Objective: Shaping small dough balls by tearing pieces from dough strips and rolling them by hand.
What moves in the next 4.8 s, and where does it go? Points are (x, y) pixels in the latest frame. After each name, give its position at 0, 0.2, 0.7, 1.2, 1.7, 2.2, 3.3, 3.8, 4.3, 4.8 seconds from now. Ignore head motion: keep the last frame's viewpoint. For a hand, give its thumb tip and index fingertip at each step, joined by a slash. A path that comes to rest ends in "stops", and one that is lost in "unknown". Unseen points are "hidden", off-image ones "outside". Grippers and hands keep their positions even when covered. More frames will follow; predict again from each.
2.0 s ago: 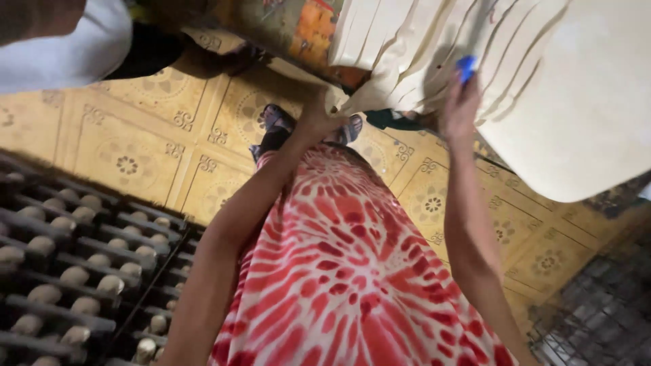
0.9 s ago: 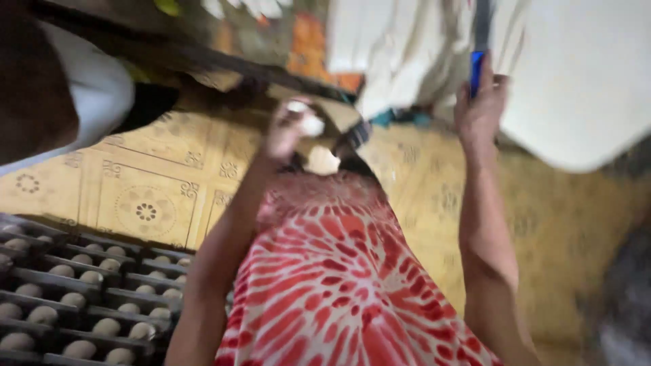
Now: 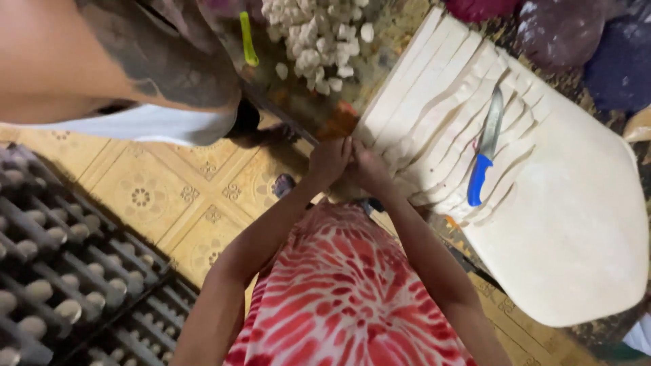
left hand: (351, 138)/(343, 157) (344, 132)/(333, 152) (344, 126)/(352, 116) (350, 131)/(342, 150) (349, 142)/(352, 131) (349, 125)/(341, 132) (349, 125)/(340, 144) (351, 167)/(356, 159) (321, 96)/(320, 83) (411, 129)/(415, 122)
right hand: (343, 167)/(349, 151) (336, 161)/(343, 160) (357, 150)/(358, 134) (340, 165)/(347, 162) (342, 153)/(352, 136) (338, 158)/(346, 156) (343, 164)/(350, 160) (337, 178)/(351, 160) (354, 172)/(358, 163) (444, 146)/(446, 136)

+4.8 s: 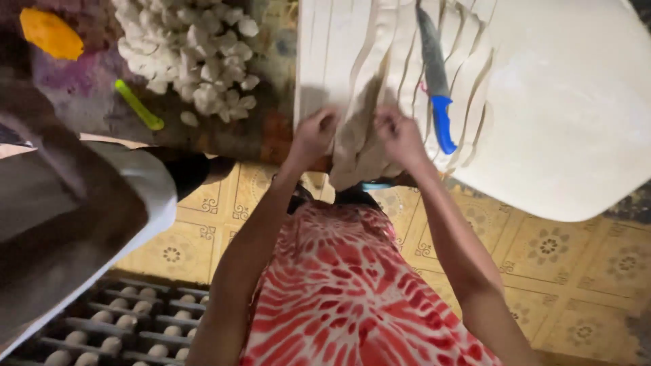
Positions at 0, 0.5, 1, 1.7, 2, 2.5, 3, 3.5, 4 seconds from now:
long dough strip: (364, 86) (376, 61) (318, 116) (240, 177) (250, 167) (310, 139) (309, 136) (294, 140) (306, 126)
left hand: (337, 120)/(338, 110) (397, 1)/outside (270, 153)/(257, 136) (234, 185)/(225, 176) (233, 179)/(219, 169) (227, 182)/(225, 174) (234, 172)/(241, 197) (201, 163)/(180, 152) (233, 179)/(244, 193)
right hand: (377, 126)/(375, 112) (428, 21)/outside (380, 91)/(381, 64) (306, 192)/(308, 193) (295, 200)/(299, 185) (378, 134)/(386, 131) (261, 196)/(271, 190) (244, 217)/(234, 205) (259, 199)/(243, 189)

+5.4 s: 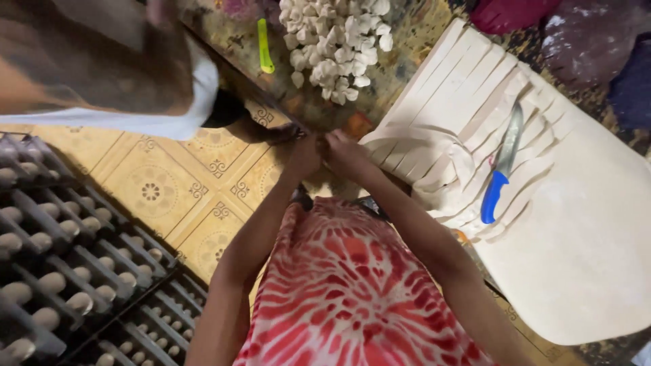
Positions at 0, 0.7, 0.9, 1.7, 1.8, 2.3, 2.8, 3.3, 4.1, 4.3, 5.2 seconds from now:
long dough strip: (427, 135) (430, 139) (432, 138) (428, 137) (428, 138) (428, 141) (428, 148) (430, 151) (432, 151) (434, 158) (446, 161)
left hand: (321, 146)/(321, 139) (332, 143)/(333, 135) (325, 136)/(319, 155) (331, 130)/(327, 149) (329, 126)/(323, 148) (339, 135)/(332, 138) (323, 99)/(314, 104) (338, 130)/(330, 149) (340, 128)/(333, 150) (340, 108)/(328, 99) (359, 124)/(355, 116)
right hand: (324, 164)/(324, 136) (332, 149)/(337, 134) (324, 165)/(327, 144) (333, 159)/(340, 153) (332, 158)/(341, 160) (334, 168)/(336, 135) (337, 157)/(331, 146) (338, 162)/(343, 159) (340, 165)/(347, 160) (341, 154)/(348, 147) (356, 145)/(360, 121)

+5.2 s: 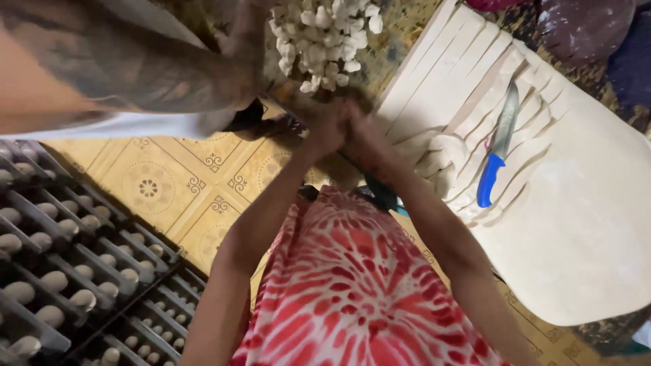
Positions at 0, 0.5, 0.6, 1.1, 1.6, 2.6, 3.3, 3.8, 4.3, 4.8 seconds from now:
long dough strip: (437, 145) (429, 144) (431, 153) (431, 146) (433, 152) (432, 158) (429, 167) (423, 170) (427, 173) (422, 173)
left hand: (348, 109)/(344, 102) (335, 95)/(329, 101) (336, 89)/(323, 77) (341, 114)/(333, 132) (350, 133)/(353, 131) (347, 108)/(340, 122) (348, 115)/(338, 131) (354, 135)/(350, 139) (352, 93)/(337, 71) (357, 121)/(346, 137)
right hand: (345, 132)/(349, 107) (332, 151)/(336, 146) (337, 137)/(339, 126) (340, 152)/(348, 144) (343, 151)/(348, 130) (340, 160)/(348, 151) (342, 153)/(350, 155) (346, 156)/(353, 136) (352, 139)/(357, 131) (347, 154)/(358, 148)

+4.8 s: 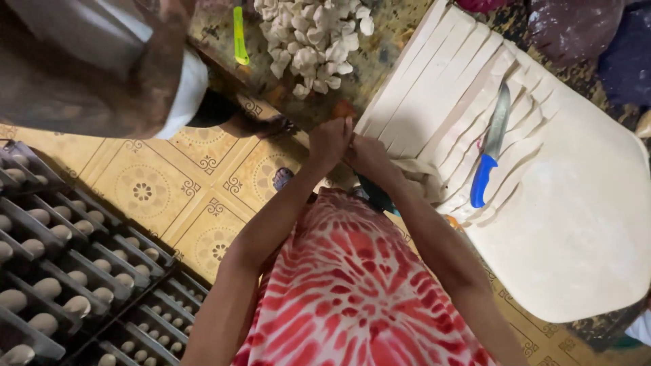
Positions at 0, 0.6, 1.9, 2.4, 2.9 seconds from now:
long dough strip: (417, 171) (418, 172) (420, 178) (415, 175) (454, 186)
left hand: (350, 119)/(340, 135) (350, 126)/(349, 133) (355, 86)/(337, 63) (363, 121)/(353, 135) (371, 134)/(375, 115)
right hand: (341, 153)/(352, 146) (341, 154)/(353, 129) (357, 131)/(362, 121) (347, 155)/(359, 147) (394, 131)/(383, 138)

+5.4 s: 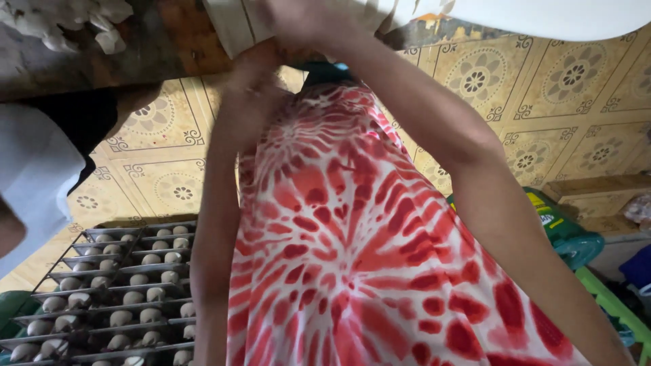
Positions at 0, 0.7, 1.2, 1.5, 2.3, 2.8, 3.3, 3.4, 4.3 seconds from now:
long dough strip: hidden (310, 55) (289, 74) (294, 57) (257, 110) (279, 62) (294, 80) (291, 90) (291, 77)
left hand: (281, 88)/(284, 51) (198, 34)/(204, 61) (109, 16)/(99, 20) (221, 75)/(208, 56) (166, 17)/(165, 25) (173, 62)/(189, 80) (160, 82)/(185, 91) (154, 71)/(180, 77) (148, 53)/(158, 55)
right hand: (274, 15)/(270, 13) (222, 77)/(229, 66) (204, 133)/(213, 110) (210, 103)/(197, 76) (200, 180)/(191, 159) (202, 85)/(185, 66) (213, 116)/(204, 93) (221, 130)/(195, 114) (236, 149)/(214, 133)

